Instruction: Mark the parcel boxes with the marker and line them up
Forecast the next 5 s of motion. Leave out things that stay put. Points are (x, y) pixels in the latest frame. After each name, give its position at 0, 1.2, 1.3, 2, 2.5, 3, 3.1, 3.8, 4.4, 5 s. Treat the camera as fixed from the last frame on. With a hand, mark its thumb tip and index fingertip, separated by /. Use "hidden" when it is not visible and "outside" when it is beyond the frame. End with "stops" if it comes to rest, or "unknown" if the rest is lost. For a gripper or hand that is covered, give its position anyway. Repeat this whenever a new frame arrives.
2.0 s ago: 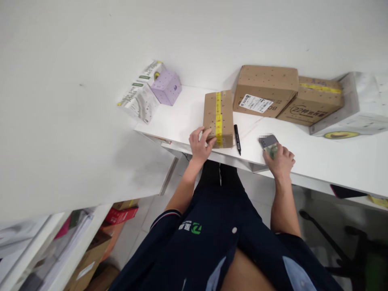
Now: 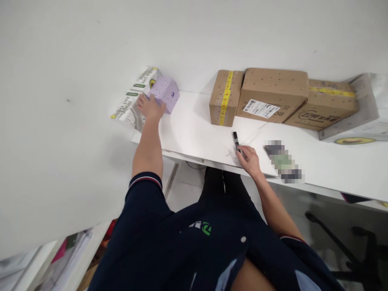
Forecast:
black marker pen: (238, 145) (244, 145) (245, 143) (262, 152) (262, 152) (262, 152) (262, 152) (262, 152) (262, 152) (244, 143)
lilac patterned box: (166, 95) (198, 142) (209, 148) (230, 150) (233, 150) (233, 157) (231, 157) (231, 156) (234, 160) (232, 156)
left hand: (167, 102)/(154, 93) (192, 156)/(179, 140) (200, 160)/(187, 141) (214, 157)/(206, 135) (211, 149)/(210, 138) (212, 164)/(207, 149) (211, 165)/(206, 153) (209, 158)/(206, 151) (221, 171)/(210, 141) (220, 166)/(210, 140)
right hand: (238, 152)/(236, 148) (244, 149)/(241, 143) (246, 146)/(242, 141) (252, 147)/(241, 143) (254, 148)/(243, 143) (258, 149)/(243, 148) (254, 149)/(241, 149) (252, 149)/(241, 147) (251, 148)/(244, 144) (244, 143)/(242, 142)

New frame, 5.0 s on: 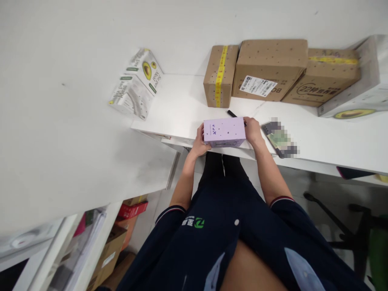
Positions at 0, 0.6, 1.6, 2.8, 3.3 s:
black marker pen: (235, 116) (296, 107) (257, 116) (280, 115) (248, 124)
left hand: (215, 147)/(206, 122) (215, 144)/(202, 122) (234, 139)/(235, 132) stops
right hand: (240, 124)/(238, 123) (287, 106)/(285, 114) (239, 114)/(239, 118) (264, 109)/(257, 115) (244, 131)/(249, 130)

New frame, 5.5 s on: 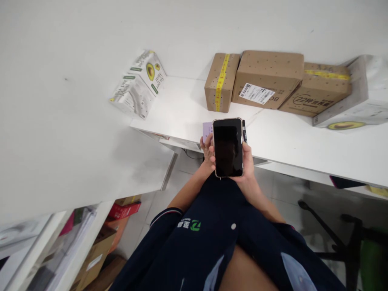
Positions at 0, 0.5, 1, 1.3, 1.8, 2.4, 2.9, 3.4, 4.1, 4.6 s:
smartphone with banknote in its case: (228, 148) (225, 148) (231, 148) (259, 143) (276, 142) stops
lilac patterned box: hidden hidden (210, 130) (223, 133) (223, 133) (223, 134) (207, 119) (219, 46) (229, 45) (229, 45)
right hand: (239, 141)/(217, 140) (236, 141)/(215, 142) (242, 139)/(220, 140) (272, 137)/(250, 136) (268, 144)/(280, 138) (263, 140)/(267, 135) (234, 139)/(232, 137) (224, 139)/(222, 138) stops

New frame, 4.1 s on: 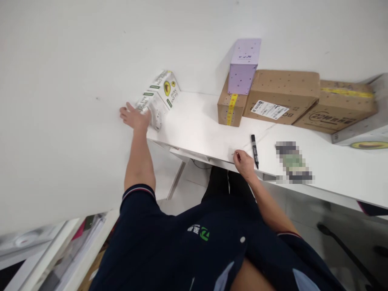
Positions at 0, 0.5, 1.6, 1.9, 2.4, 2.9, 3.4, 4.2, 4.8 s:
white Super Meal avocado box: (147, 111) (154, 111) (228, 149) (228, 149) (229, 152) (229, 151) (232, 155) (231, 151) (230, 147)
left hand: (151, 111)/(132, 104) (155, 119)/(142, 112) (212, 155)/(204, 138) (210, 154)/(203, 138) (211, 168)/(207, 155) (211, 158)/(208, 153) (212, 169)/(207, 156) (213, 166)/(208, 156) (215, 161)/(208, 153)
right hand: (235, 154)/(234, 153) (235, 154)/(233, 153) (254, 151)/(245, 148) (258, 150)/(247, 144) (254, 151)/(246, 148) (248, 151)/(246, 145) (254, 154)/(252, 145) (248, 159)/(254, 148) (244, 158)/(249, 149)

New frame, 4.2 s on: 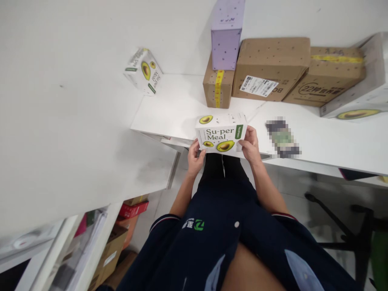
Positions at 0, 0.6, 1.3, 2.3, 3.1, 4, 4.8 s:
black marker pen: (244, 126) (244, 126) hidden (250, 135) (305, 120) (236, 117) (232, 114)
white Super Meal avocado box: (221, 133) (219, 129) (228, 129) (223, 127) (226, 127) (221, 127) (221, 126)
left hand: (205, 151)/(199, 141) (206, 146)/(198, 138) (216, 150)/(209, 137) (218, 142)/(210, 130) (214, 136)/(209, 125) stops
right hand: (238, 140)/(243, 128) (234, 139)/(239, 130) (238, 139)/(244, 129) (245, 136)/(250, 131) (295, 119)/(290, 131) (221, 111)/(226, 118) (218, 112)/(221, 118)

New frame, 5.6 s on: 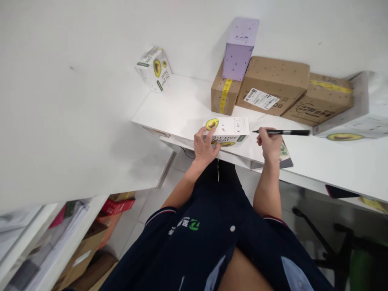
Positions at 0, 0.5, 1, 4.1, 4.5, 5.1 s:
smartphone with banknote in its case: (281, 150) (281, 150) (279, 150) hidden (253, 146) (282, 150)
black marker pen: (281, 132) (245, 146) stops
right hand: (262, 127)/(261, 133) (244, 142)/(247, 147) (266, 152)/(279, 144) unknown

